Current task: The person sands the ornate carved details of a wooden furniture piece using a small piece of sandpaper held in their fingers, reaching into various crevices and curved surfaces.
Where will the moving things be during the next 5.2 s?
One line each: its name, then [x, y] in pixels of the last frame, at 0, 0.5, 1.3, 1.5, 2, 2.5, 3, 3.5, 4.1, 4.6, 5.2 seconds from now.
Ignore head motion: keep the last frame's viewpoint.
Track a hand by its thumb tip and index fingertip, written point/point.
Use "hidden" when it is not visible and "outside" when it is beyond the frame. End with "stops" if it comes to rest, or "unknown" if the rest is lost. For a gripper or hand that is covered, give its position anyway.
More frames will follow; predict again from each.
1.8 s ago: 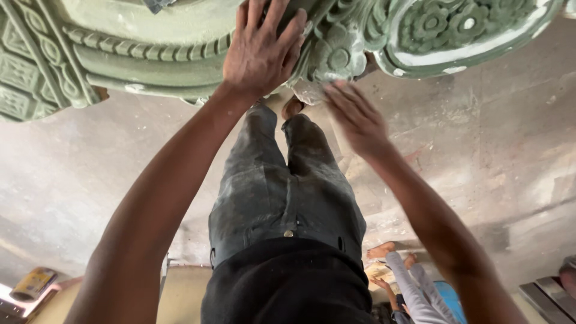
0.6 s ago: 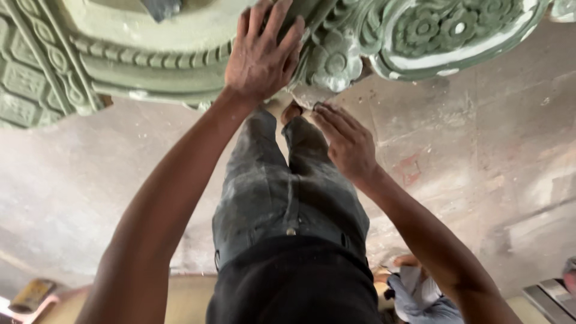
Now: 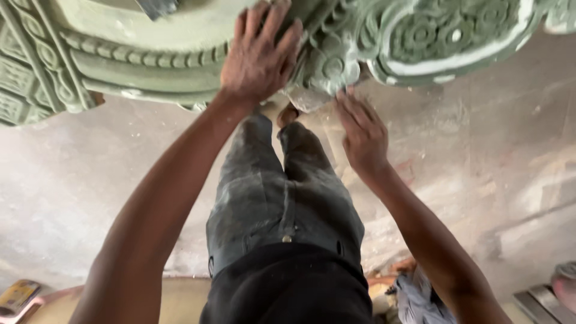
small folded gray sandpaper: [347, 90] [351, 82] hidden hidden hidden [347, 36] [309, 46] [341, 80] [349, 103] [355, 121] [329, 91]
left hand: [291, 44]/[297, 20] [291, 43]/[295, 18] [283, 41]/[293, 13] [277, 43]/[291, 9] [281, 45]/[292, 10] [283, 42]/[291, 11] [274, 40]/[288, 9] [255, 27]/outside [253, 28]/outside unknown
right hand: [358, 120]/[337, 96] [360, 119]/[342, 93] [317, 86]/[305, 64] [311, 94]/[303, 67] [321, 95]/[309, 67] [349, 62]/[335, 48] [333, 60]/[317, 63] [350, 95]/[327, 88] [358, 97]/[345, 85] [358, 128]/[361, 118] [334, 89]/[338, 87]

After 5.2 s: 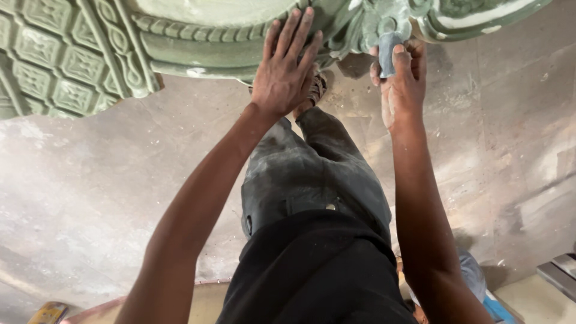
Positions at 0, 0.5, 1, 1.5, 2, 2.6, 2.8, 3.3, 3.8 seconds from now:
small folded gray sandpaper: [389, 53] [363, 35] [362, 27] [353, 12] [340, 44] [333, 47] [338, 48] [337, 55] [344, 68]
left hand: [313, 63]/[319, 29] [300, 73]/[306, 49] [293, 91]/[308, 52] [312, 71]/[302, 51] [319, 76]/[310, 52] [312, 74]/[311, 55] [309, 77]/[313, 55] [291, 86]/[314, 51] [295, 86]/[314, 55]
right hand: [396, 49]/[396, 49] [362, 42]/[367, 23] [360, 37]/[358, 25] [360, 13]/[347, 19] [352, 35]/[343, 37] [352, 48]/[335, 44] [354, 50]/[334, 48] [347, 49]/[335, 46] [357, 59]/[344, 61]

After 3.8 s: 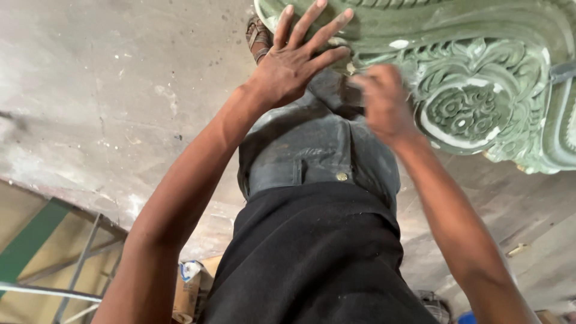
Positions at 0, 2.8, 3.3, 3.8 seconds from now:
right hand: [370, 86]/[359, 78] [373, 77]/[357, 77] [367, 67]/[356, 72] [360, 73]/[352, 76]

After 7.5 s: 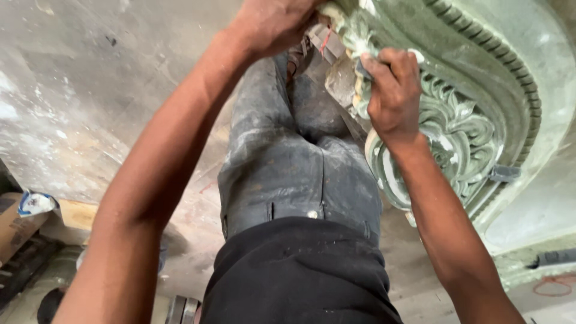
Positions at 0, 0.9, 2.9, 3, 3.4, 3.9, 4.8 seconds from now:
small folded gray sandpaper: [364, 67] [361, 52] [350, 48] [350, 48] [344, 45] [358, 25] hidden
right hand: [374, 70]/[362, 56] [367, 66]/[363, 43] [358, 45]/[345, 40] [357, 43]/[345, 38] [360, 38]/[350, 38] [358, 37]/[354, 21] [328, 6]/[322, 3]

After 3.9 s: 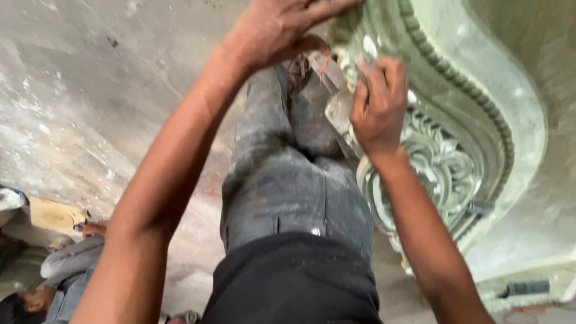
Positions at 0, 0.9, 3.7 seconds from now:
small folded gray sandpaper: [363, 68] hidden [339, 39]
right hand: [361, 78]/[359, 64] [337, 50]/[332, 46] [420, 43]/[449, 15]

